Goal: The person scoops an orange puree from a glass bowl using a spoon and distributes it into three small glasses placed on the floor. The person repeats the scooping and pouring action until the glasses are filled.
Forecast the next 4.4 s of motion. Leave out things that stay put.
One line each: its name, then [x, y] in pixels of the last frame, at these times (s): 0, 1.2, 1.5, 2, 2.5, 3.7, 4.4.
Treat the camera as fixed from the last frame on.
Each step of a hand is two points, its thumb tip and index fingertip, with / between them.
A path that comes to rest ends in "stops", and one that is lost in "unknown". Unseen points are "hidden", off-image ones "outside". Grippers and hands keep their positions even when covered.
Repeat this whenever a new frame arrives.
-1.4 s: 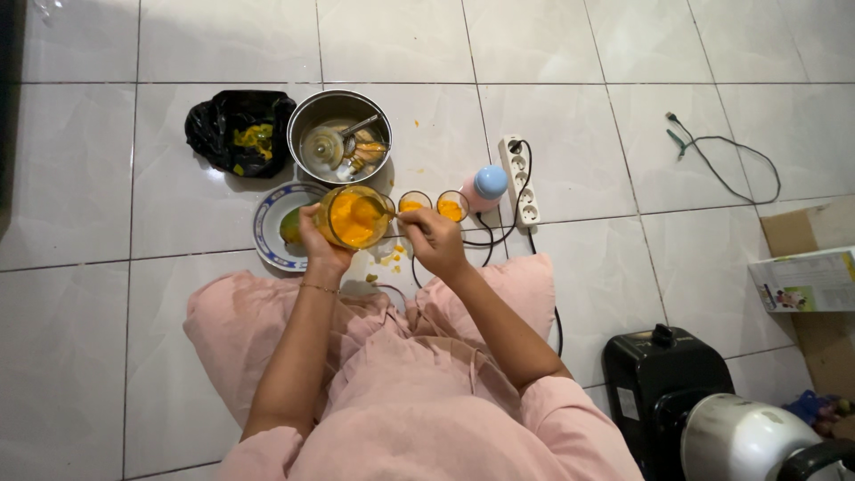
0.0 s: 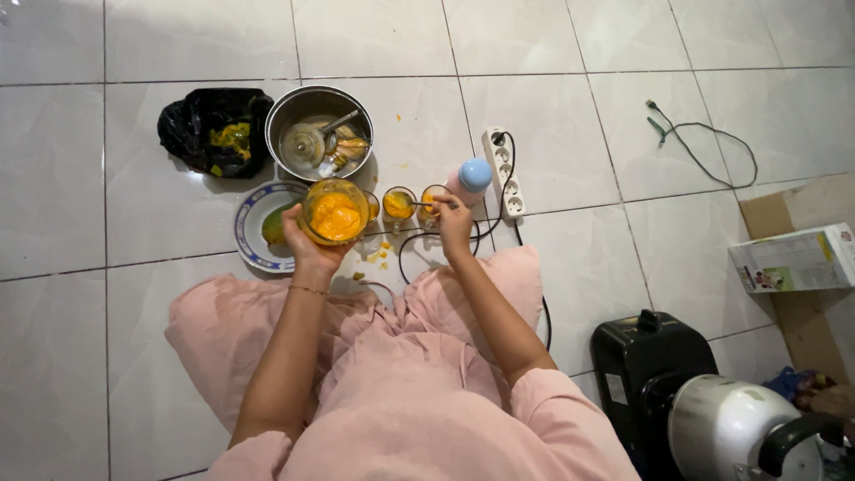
glass bowl of orange puree: [335, 214] [336, 216] [336, 216] [343, 218] [344, 220] [343, 218] [363, 218]
metal serving spoon: [422, 203] [420, 204] [425, 197] [425, 180] [360, 219] [385, 209] [397, 207]
left hand: [297, 204]/[326, 193] [298, 206]/[328, 194] [298, 206]/[328, 193] [303, 205]/[330, 193] [306, 205]/[332, 196] [303, 204]/[330, 193] [324, 205]/[353, 193]
right hand: [437, 202]/[433, 198] [429, 209]/[425, 201] [438, 198]/[437, 194] [456, 188]/[451, 184] [380, 231]/[362, 224] [402, 213]/[400, 205] [422, 207]/[416, 201]

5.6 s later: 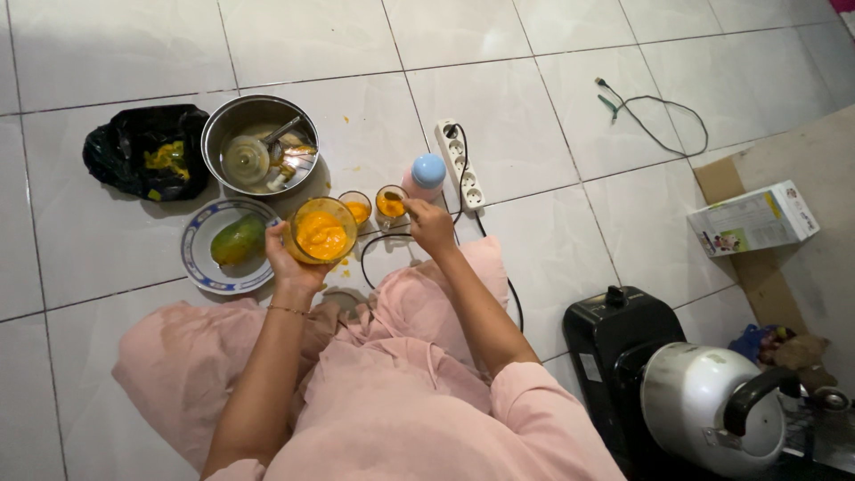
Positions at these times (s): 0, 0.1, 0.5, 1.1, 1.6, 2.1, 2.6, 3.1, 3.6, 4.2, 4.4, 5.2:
glass bowl of orange puree: [321, 231] [321, 232] [322, 233] [309, 238] [309, 239] [315, 236] [304, 233] [295, 227] [283, 230] [299, 229] [303, 229] [308, 229]
metal serving spoon: [403, 200] [404, 201] [413, 194] [331, 224] [313, 244] [327, 226] [312, 225] [312, 233] [332, 226] [412, 191] [404, 203] [410, 174]
left hand: [281, 223]/[310, 209] [280, 222]/[310, 208] [282, 225]/[313, 211] [270, 226]/[298, 204] [266, 226]/[299, 206] [272, 224]/[299, 201] [259, 223]/[283, 203] [250, 226]/[278, 208] [241, 235]/[269, 211] [256, 229]/[282, 209] [262, 226]/[287, 208] [264, 222]/[293, 204]
right hand: [410, 212]/[403, 202] [412, 211]/[404, 202] [422, 197]/[420, 192] [351, 233]/[346, 224] [341, 259]/[319, 256] [354, 237]/[332, 232] [327, 230]/[321, 221] [327, 232]/[321, 225] [353, 215]/[344, 216] [422, 193]/[421, 188] [410, 207]/[409, 200] [445, 175]/[437, 172]

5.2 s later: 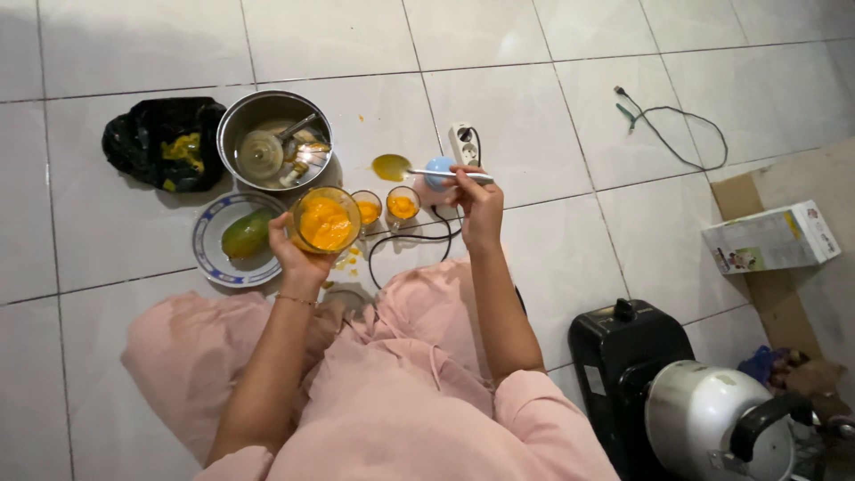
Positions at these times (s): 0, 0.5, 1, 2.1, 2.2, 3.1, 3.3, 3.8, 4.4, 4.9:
metal serving spoon: [427, 172] [347, 208] [328, 216] [336, 235] [341, 234] [427, 195] [422, 199] [419, 198] [432, 193] [351, 219]
left hand: [282, 213]/[311, 197] [277, 213]/[305, 197] [274, 214]/[298, 198] [264, 216]/[290, 198] [263, 217]/[289, 199] [269, 220]/[294, 200] [271, 219]/[294, 199] stops
right hand: [463, 174]/[455, 171] [367, 209]/[362, 200] [366, 227]/[350, 219] [357, 237]/[350, 230] [364, 233]/[356, 227] [439, 196]/[436, 193] [431, 201]/[429, 196] [426, 199]/[424, 194] [447, 191]/[445, 187] [375, 218]/[369, 209]

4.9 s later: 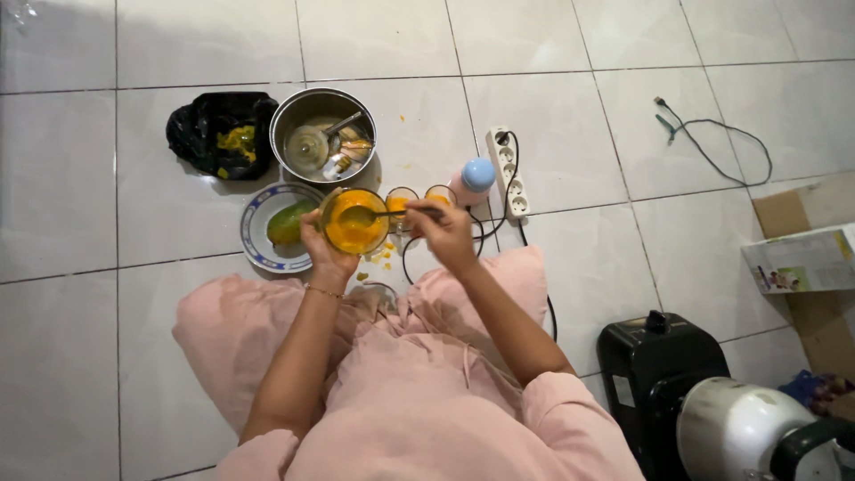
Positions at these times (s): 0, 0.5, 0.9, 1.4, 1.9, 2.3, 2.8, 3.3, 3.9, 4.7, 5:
metal serving spoon: [389, 214] [365, 220] [367, 228] [403, 213] [430, 199] [422, 201] [422, 196] [424, 198] [398, 195] [365, 219] [363, 227]
right hand: [411, 213]/[407, 204] [379, 225]/[377, 214] [387, 229]/[382, 221] [424, 207]/[416, 204] [443, 199]/[441, 194] [429, 205]/[428, 199] [429, 200]/[427, 193] [435, 200]/[435, 196] [428, 192]/[420, 189] [379, 225]/[376, 217] [385, 232]/[379, 222]

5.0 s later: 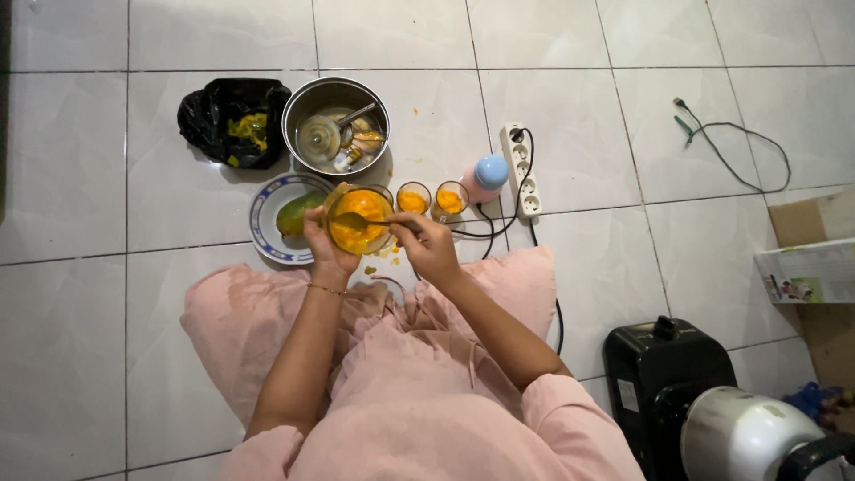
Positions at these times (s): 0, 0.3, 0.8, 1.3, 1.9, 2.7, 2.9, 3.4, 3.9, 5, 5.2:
glass bowl of orange puree: [358, 219] [358, 218] [351, 214] [321, 216] [324, 222] [352, 222] [354, 220] [356, 217] [347, 217] [341, 215] [338, 212]
metal serving spoon: [374, 223] [380, 221] [403, 217] [401, 197] [414, 197] [362, 214] [368, 211] [391, 212] [364, 232] [371, 231] [377, 225]
left hand: [319, 205]/[345, 184] [318, 205]/[344, 184] [314, 207]/[342, 191] [286, 217]/[315, 198] [287, 218]/[314, 199] [313, 205]/[338, 193] [316, 203]/[341, 187] [318, 204]/[340, 179] [304, 204]/[333, 179] [300, 204]/[323, 179] [297, 205]/[319, 182]
right hand: [395, 229]/[390, 219] [401, 223]/[396, 215] [426, 209]/[419, 207] [416, 202]/[410, 192] [432, 197]/[428, 193] [382, 225]/[362, 221] [391, 224]/[371, 214] [397, 214]/[397, 210] [383, 248]/[372, 240] [390, 236]/[385, 227] [402, 220]/[394, 217]

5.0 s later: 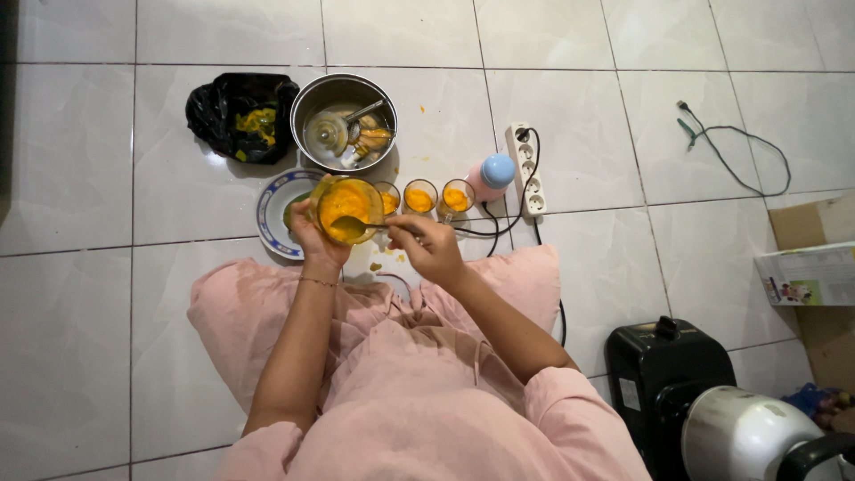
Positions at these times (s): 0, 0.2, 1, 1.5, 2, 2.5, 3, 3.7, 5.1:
metal serving spoon: [377, 226] [382, 220] [400, 203] [402, 198] [401, 198] [400, 201] [400, 201] [400, 196] [411, 189]
left hand: [305, 198]/[329, 174] [303, 199]/[325, 177] [295, 204]/[316, 179] [293, 203]/[315, 180] [296, 205]/[317, 183] [296, 208]/[317, 185] [295, 211]/[317, 186] [295, 210]/[316, 185] [304, 204]/[327, 182]
right hand: [395, 231]/[390, 222] [407, 216]/[400, 212] [406, 210]/[402, 199] [416, 214]/[407, 198] [410, 210]/[404, 199] [404, 207]/[401, 198] [404, 205]/[401, 197] [405, 207]/[401, 197] [444, 187]/[434, 182]

